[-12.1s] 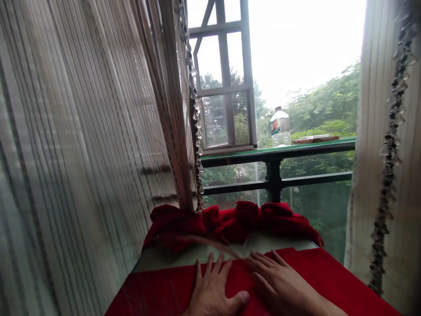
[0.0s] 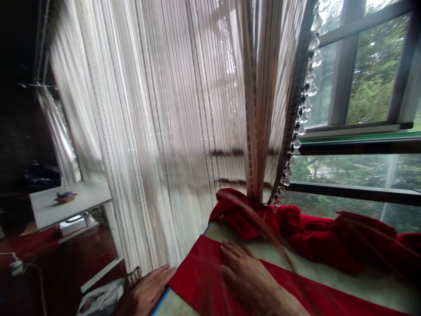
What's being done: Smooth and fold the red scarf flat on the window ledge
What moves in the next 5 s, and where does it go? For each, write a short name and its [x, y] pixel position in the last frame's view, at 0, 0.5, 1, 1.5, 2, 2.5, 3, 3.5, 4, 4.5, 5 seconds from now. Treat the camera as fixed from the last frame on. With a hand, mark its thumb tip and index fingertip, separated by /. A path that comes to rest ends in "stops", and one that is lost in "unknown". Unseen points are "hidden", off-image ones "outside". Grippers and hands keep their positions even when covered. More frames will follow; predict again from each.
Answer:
long red scarf: [312, 300] outside outside outside outside outside outside outside outside outside outside
left hand: [168, 283]/[177, 272] outside outside [241, 270]/[241, 271] [250, 250]/[249, 249] [250, 249]/[249, 252] [250, 245]/[246, 241] [248, 235]/[247, 241] [248, 245]/[246, 246] [226, 225]/[222, 228] outside/[201, 300]
right hand: [221, 267]/[218, 247] [241, 284]/[238, 288] outside outside outside outside outside/[272, 283] [256, 298]/[248, 264] [265, 293]/[258, 264] [271, 296]/[263, 266] [269, 295]/[261, 267]

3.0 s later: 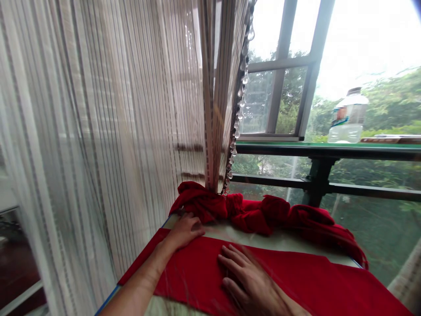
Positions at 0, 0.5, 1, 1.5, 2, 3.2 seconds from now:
long red scarf: [270, 283] [261, 276] [262, 282] [273, 280] [263, 275] [274, 286]
left hand: [204, 231]/[201, 229] [202, 223]/[202, 229] [202, 231]/[200, 233] [185, 217]/[181, 221] [143, 308]/[153, 289] [182, 299]/[188, 301]
right hand: [222, 282]/[217, 256] [203, 271]/[200, 247] [210, 265]/[208, 245] [214, 266]/[212, 245] stops

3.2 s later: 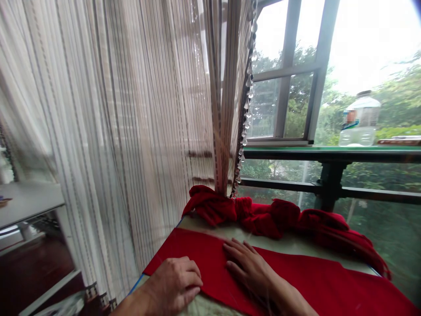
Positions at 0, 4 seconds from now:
right hand: [226, 263]/[222, 246] [231, 256]/[227, 243]

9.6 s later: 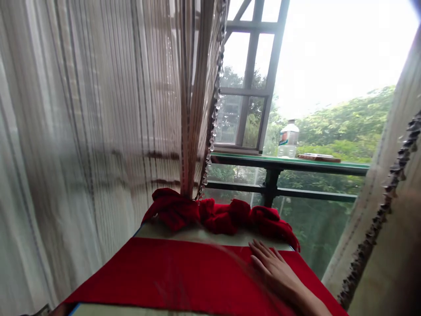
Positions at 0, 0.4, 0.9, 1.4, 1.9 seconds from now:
long red scarf: [197, 277] [208, 275] [214, 275] [208, 263] [200, 268]

